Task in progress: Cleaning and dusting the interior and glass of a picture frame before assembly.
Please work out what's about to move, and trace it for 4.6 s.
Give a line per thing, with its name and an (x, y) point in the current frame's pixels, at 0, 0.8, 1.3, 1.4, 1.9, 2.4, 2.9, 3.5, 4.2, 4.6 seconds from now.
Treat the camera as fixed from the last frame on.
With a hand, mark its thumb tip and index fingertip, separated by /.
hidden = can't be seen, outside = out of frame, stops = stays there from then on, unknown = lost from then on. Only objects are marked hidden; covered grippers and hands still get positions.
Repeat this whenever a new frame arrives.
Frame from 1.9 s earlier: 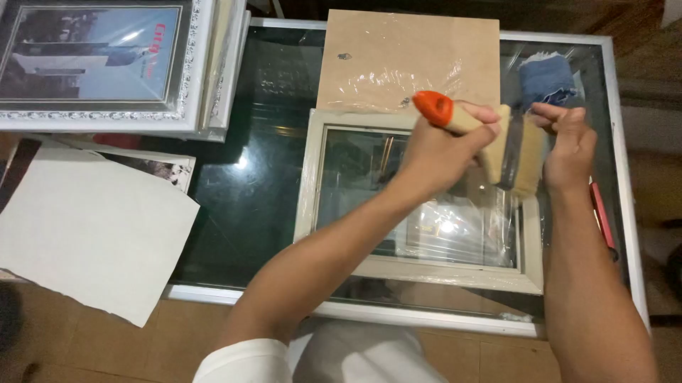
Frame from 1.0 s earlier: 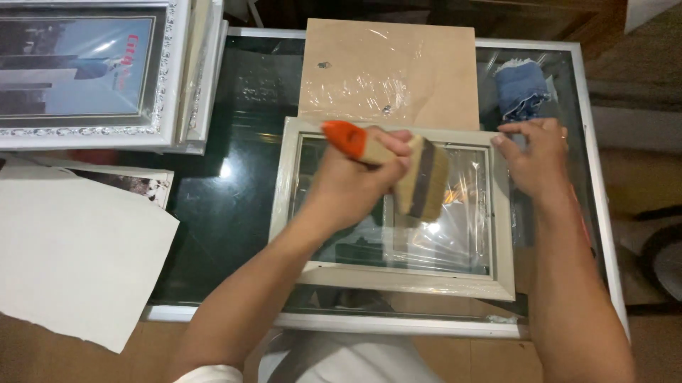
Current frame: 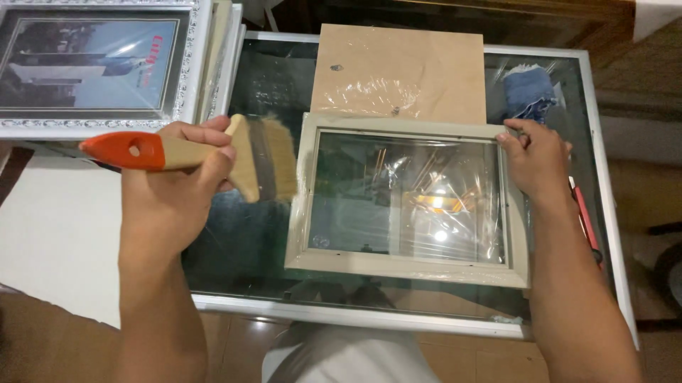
wide paintbrush with orange-tipped handle: (213, 156) (258, 193) (358, 153) (359, 170) (386, 161) (427, 267) (479, 253) (536, 222) (464, 189) (601, 118)
left hand: (237, 152)/(237, 145) (263, 196)/(269, 192) (357, 169)/(378, 151) (347, 196)/(375, 185) (378, 182)/(397, 169) (419, 285)/(422, 288) (455, 261)/(482, 265) (514, 228)/(542, 235) (470, 164)/(464, 155) (310, 120)/(304, 112)
right hand: (505, 139)/(508, 125) (509, 137)/(513, 123) (511, 138)/(515, 122) (512, 138)/(515, 123) (513, 139)/(516, 124) (510, 141)/(514, 126) (511, 141)/(514, 125) (547, 123)/(525, 121) (451, 232)/(478, 144) (574, 147)/(608, 121)

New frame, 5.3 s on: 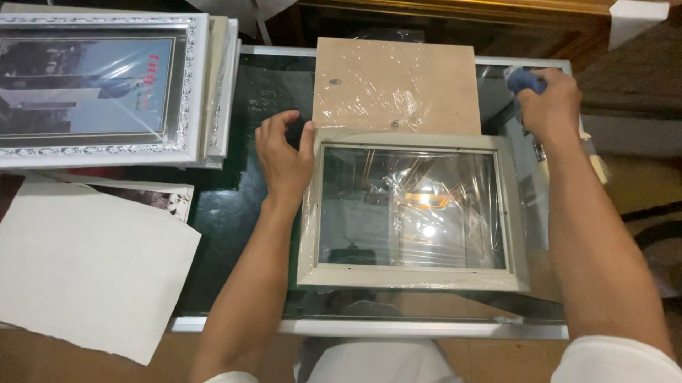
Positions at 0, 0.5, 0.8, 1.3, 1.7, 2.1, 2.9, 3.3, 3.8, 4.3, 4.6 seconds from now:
blue denim cloth: (525, 82) (393, 198) (393, 200) (408, 205) (388, 205) (429, 190) (348, 182) (471, 182) (382, 183) (351, 177) (420, 184)
left hand: (309, 128)/(297, 116) (390, 180)/(379, 177) (382, 174)/(386, 191) (416, 207)/(398, 191) (380, 182)/(376, 183) (351, 154)/(360, 161) (308, 144)/(299, 136) (308, 141)/(304, 133) (310, 140)/(307, 134) stops
right hand: (528, 96)/(534, 77) (384, 207)/(387, 178) (377, 225)/(398, 176) (419, 188)/(407, 192) (376, 216)/(386, 185) (427, 185)/(431, 174) (352, 195)/(353, 180) (471, 188)/(475, 172) (388, 207)/(380, 181) (356, 200)/(348, 180) (420, 211)/(408, 180)

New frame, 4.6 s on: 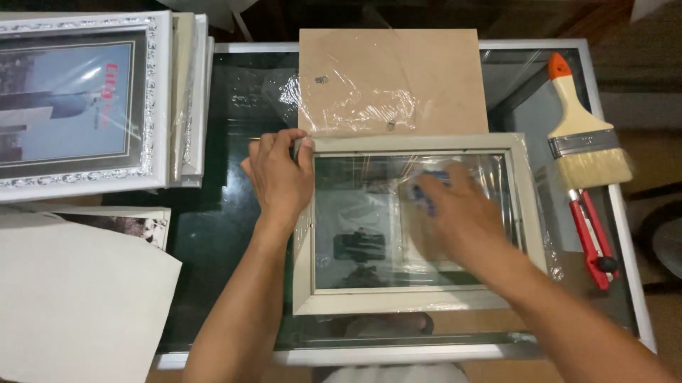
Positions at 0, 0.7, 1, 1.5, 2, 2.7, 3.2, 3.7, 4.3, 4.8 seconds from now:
blue denim cloth: (430, 190) (380, 210) (486, 226) (448, 235) (333, 236) (333, 199) (472, 185) (330, 202) (382, 190) (334, 190)
right hand: (430, 217)/(416, 183) (391, 237)/(377, 210) (492, 254)/(477, 221) (461, 267)/(439, 233) (347, 258)/(329, 238) (342, 224)/(330, 202) (471, 215)/(469, 174) (353, 211)/(325, 198) (406, 200)/(387, 179) (348, 215)/(333, 182)

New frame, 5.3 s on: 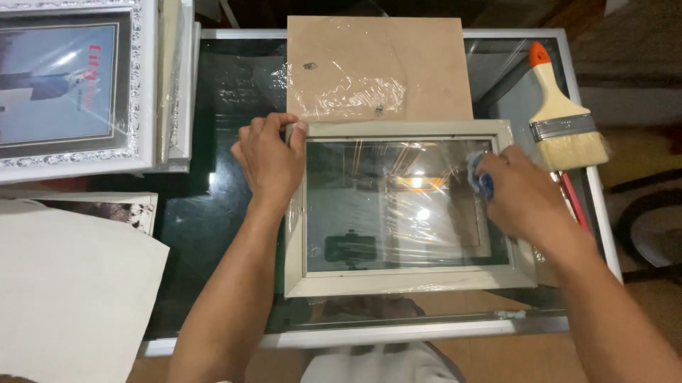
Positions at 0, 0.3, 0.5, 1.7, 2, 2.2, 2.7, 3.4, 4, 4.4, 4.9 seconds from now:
blue denim cloth: (482, 176) (484, 238) (355, 232) (480, 212) (363, 198) (329, 195) (387, 197) (416, 183) (475, 168) (308, 167) (338, 226)
right hand: (504, 203)/(480, 176) (503, 263)/(479, 240) (377, 254)/(351, 234) (481, 235)/(484, 206) (375, 220)/(365, 202) (342, 216)/(332, 202) (401, 219)/(388, 193) (429, 198)/(423, 172) (479, 192)/(476, 168) (330, 174)/(306, 156) (360, 246)/(337, 223)

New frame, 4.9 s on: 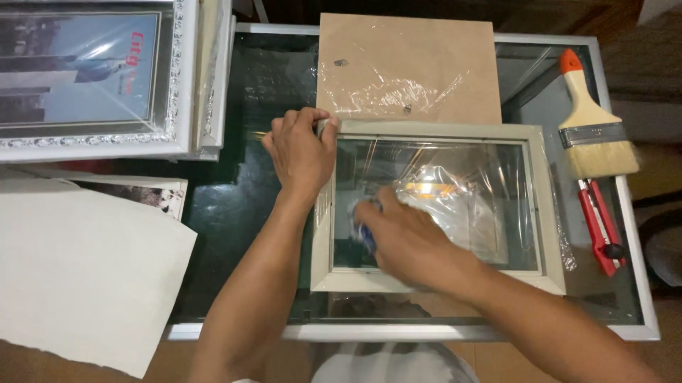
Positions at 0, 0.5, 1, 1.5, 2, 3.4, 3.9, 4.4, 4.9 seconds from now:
blue denim cloth: (364, 223) (416, 166) (513, 235) (352, 245) (483, 235) (503, 211) (361, 198) (398, 193) (511, 167)
right hand: (386, 245)/(363, 220) (434, 186)/(419, 156) (533, 267)/(509, 225) (374, 254)/(346, 241) (498, 264)/(475, 230) (508, 239)/(503, 211) (376, 207)/(362, 191) (412, 208)/(409, 184) (511, 183)/(527, 168)

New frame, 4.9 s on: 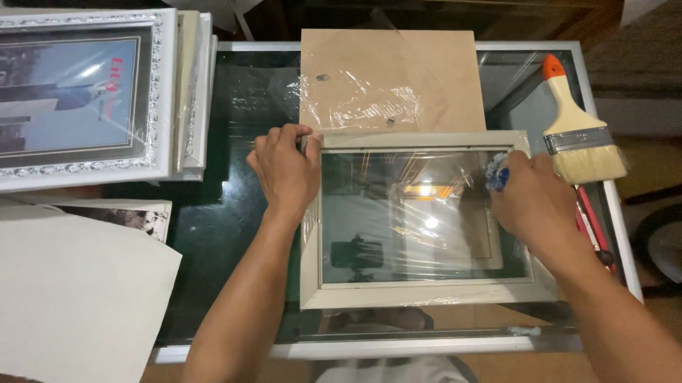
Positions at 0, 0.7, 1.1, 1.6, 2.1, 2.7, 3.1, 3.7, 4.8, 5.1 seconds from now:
blue denim cloth: (498, 172) (336, 267) (339, 183) (492, 165) (492, 265) (450, 248) (433, 230) (487, 211) (340, 216) (468, 215)
right hand: (498, 189)/(514, 172) (354, 269)/(334, 266) (358, 189)/(339, 171) (501, 179)/(500, 160) (522, 288)/(481, 263) (475, 274)/(444, 242) (442, 256)/(428, 226) (488, 226)/(491, 193) (350, 231)/(345, 211) (471, 228)/(470, 207)

